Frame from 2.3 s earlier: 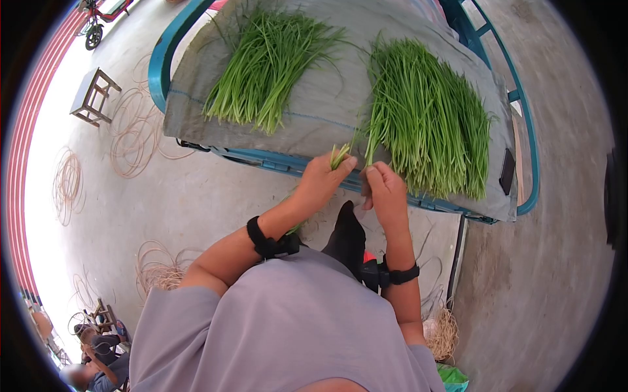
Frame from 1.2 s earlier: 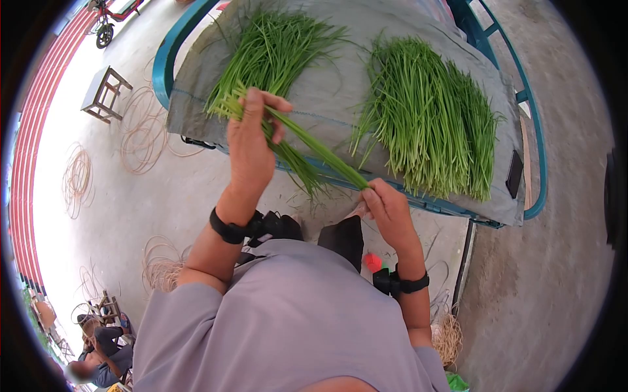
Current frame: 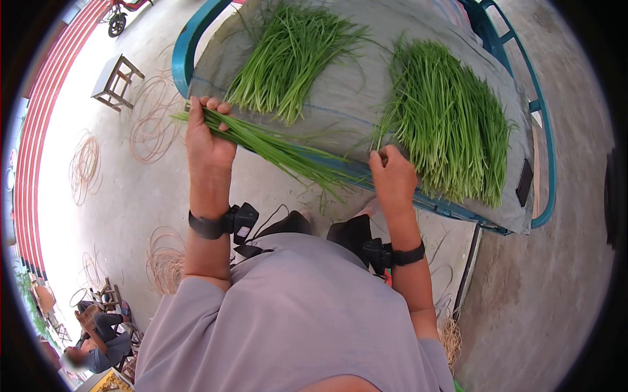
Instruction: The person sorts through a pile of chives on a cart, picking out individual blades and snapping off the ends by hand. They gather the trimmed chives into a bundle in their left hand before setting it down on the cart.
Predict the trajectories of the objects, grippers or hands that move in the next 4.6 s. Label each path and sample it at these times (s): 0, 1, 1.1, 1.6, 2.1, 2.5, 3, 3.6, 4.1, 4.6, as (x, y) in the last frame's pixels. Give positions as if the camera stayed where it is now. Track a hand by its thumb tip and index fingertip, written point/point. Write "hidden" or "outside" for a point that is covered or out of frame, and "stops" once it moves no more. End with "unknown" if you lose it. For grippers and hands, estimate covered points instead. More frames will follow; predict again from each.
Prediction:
bundle of green chives: (257, 142) (342, 187) (345, 189) (294, 146) (298, 157) (289, 148) (340, 158) (344, 139) (342, 126) (341, 130)
left hand: (191, 99)/(203, 102) (377, 208)/(397, 196) (377, 209)/(397, 199) (267, 94)/(290, 103) (235, 93)/(249, 97) (222, 89)/(235, 92) (325, 97)/(346, 103) (320, 89)/(333, 99) (283, 60)/(291, 68) (289, 52)/(290, 63)
right hand: (373, 152)/(381, 157) (398, 215)/(399, 213) (405, 205)/(408, 195) (386, 201)/(386, 202) (389, 215)/(385, 220) (412, 220)/(406, 225) (339, 206)/(344, 172) (376, 199)/(368, 209) (414, 237)/(398, 250) (426, 238)/(407, 229)

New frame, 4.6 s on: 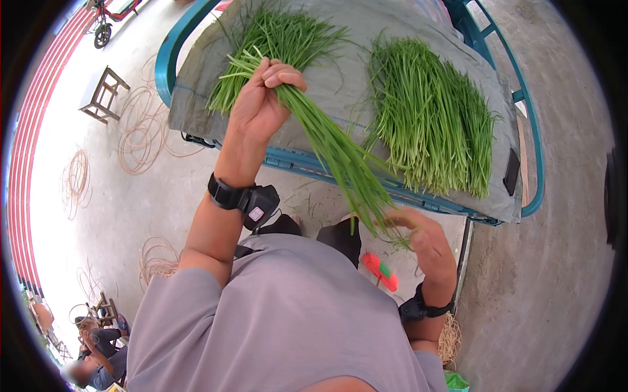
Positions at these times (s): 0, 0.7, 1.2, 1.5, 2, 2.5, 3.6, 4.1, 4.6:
bundle of green chives: (319, 129) (318, 135) (359, 143) (399, 193) (414, 184) (409, 182) (413, 193) (420, 188) (418, 190)
left hand: (265, 56)/(266, 66) (269, 54)/(270, 66) (377, 81)/(376, 96) (431, 150)/(436, 174) (386, 148)/(422, 198) (384, 151)/(416, 193) (407, 144)/(435, 212) (409, 137)/(444, 185) (430, 179)/(435, 193)
right hand: (409, 229)/(390, 222) (413, 193)/(413, 176) (454, 146)/(431, 129) (446, 119)/(424, 119) (494, 142)/(489, 145) (490, 142)/(486, 145) (482, 128)/(479, 131) (479, 120)/(473, 122) (476, 124)/(460, 123)

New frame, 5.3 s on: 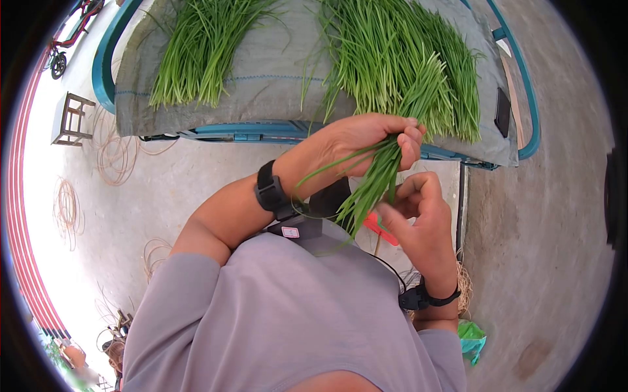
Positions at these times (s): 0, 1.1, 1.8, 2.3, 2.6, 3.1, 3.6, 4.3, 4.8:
left hand: (414, 119)/(420, 126) (414, 109)/(416, 110) (410, 109)/(407, 109) (415, 113)/(410, 114) (416, 113)/(412, 115) (421, 116)/(424, 116) (413, 107)/(412, 108) (413, 106)/(412, 107) (414, 110)/(403, 113)
right hand: (381, 206)/(403, 193) (384, 208)/(373, 207) (359, 234)/(376, 204) (366, 237)/(384, 187) (378, 228)/(401, 188) (375, 218)/(369, 217) (370, 253)/(374, 243) (373, 201)/(367, 200) (359, 210)/(354, 199)

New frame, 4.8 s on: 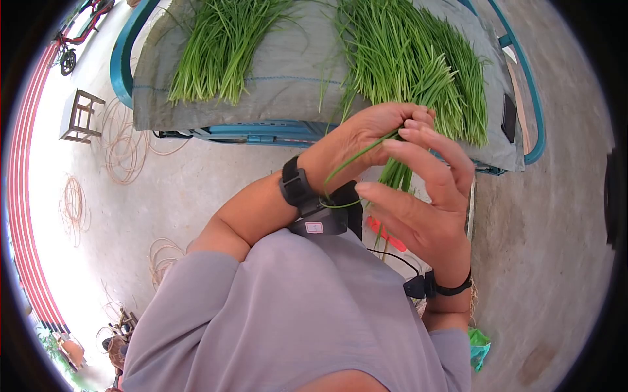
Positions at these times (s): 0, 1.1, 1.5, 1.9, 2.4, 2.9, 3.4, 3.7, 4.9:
left hand: (428, 112)/(419, 115) (426, 116)/(416, 114) (424, 115)/(422, 114) (426, 132)/(415, 131) (426, 118)/(422, 115) (426, 121)/(420, 118) (426, 123)/(415, 119) (430, 125)/(421, 123) (419, 113)/(415, 114)
right hand: (380, 204)/(378, 191) (389, 236)/(383, 221) (381, 306)/(372, 301) (349, 200)/(345, 185) (362, 278)/(359, 282) (410, 211)/(420, 196) (392, 233)/(397, 219) (364, 226)/(362, 205) (387, 270)/(396, 265)

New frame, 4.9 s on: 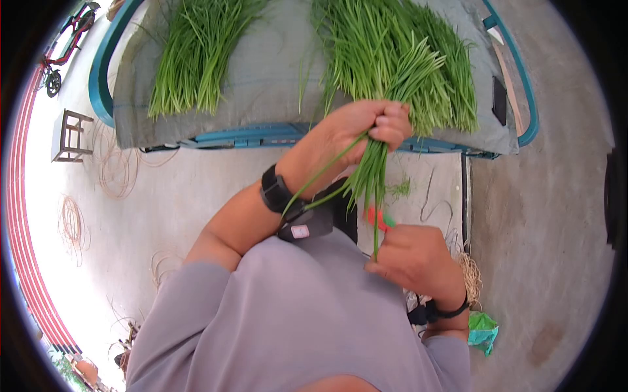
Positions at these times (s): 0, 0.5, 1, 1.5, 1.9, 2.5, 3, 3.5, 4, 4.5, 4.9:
bundle of green chives: (381, 140) (387, 136) (399, 136) (382, 142) (538, 45) (469, 70) (456, 70) (457, 62) stops
few loose chive blades: hidden hidden hidden (300, 87) (300, 87) (300, 87) (300, 87) (302, 90) (291, 143) (305, 153) (289, 154)
left hand: (401, 105)/(396, 106) (407, 114)/(413, 121) (423, 144)/(421, 159) (404, 125)/(402, 171) (299, 42)/(370, 82) (310, 92)/(345, 112) (321, 116)/(324, 124) (305, 108)/(292, 114) (274, 152)/(269, 156) (284, 121)/(306, 121) (196, 120)/(219, 111)
right hand: (379, 271)/(388, 266) (447, 150)/(467, 122) (441, 102)/(438, 88) (457, 155)/(463, 140) (531, 59)/(521, 72) (482, 77)/(472, 88) (470, 92)/(471, 100) (436, 113)/(433, 99) (301, 140)/(293, 131) (297, 151)/(300, 176) (354, 171)/(355, 190)

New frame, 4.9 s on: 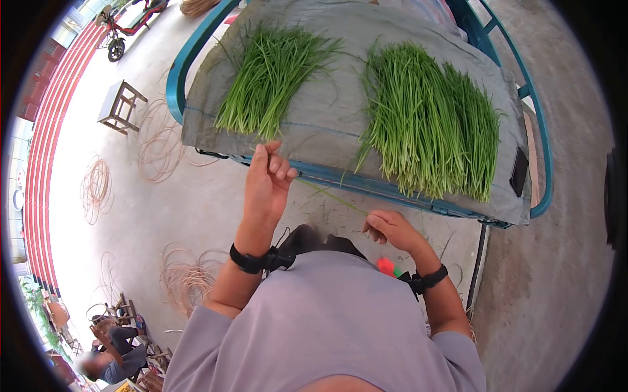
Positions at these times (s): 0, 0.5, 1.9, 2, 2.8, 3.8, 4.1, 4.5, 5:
few loose chive blades: (322, 191) (323, 209) (327, 190) (324, 192) (291, 200) (340, 172) (342, 166) (331, 185) (332, 191)
left hand: (258, 146)/(277, 144) (325, 179)/(335, 185) (309, 175)/(325, 177) (309, 175)/(327, 178) (294, 153)/(300, 152) (345, 171)/(339, 169) (337, 174)/(333, 176) (305, 188)/(307, 196) (317, 161)/(331, 175)
right hand: (370, 217)/(368, 233) (386, 214)/(374, 225) (337, 202)/(331, 207) (333, 202)/(328, 208) (364, 219)/(360, 224) (354, 182)/(349, 178) (371, 191)/(369, 184) (339, 185)/(334, 175) (323, 194)/(323, 202)

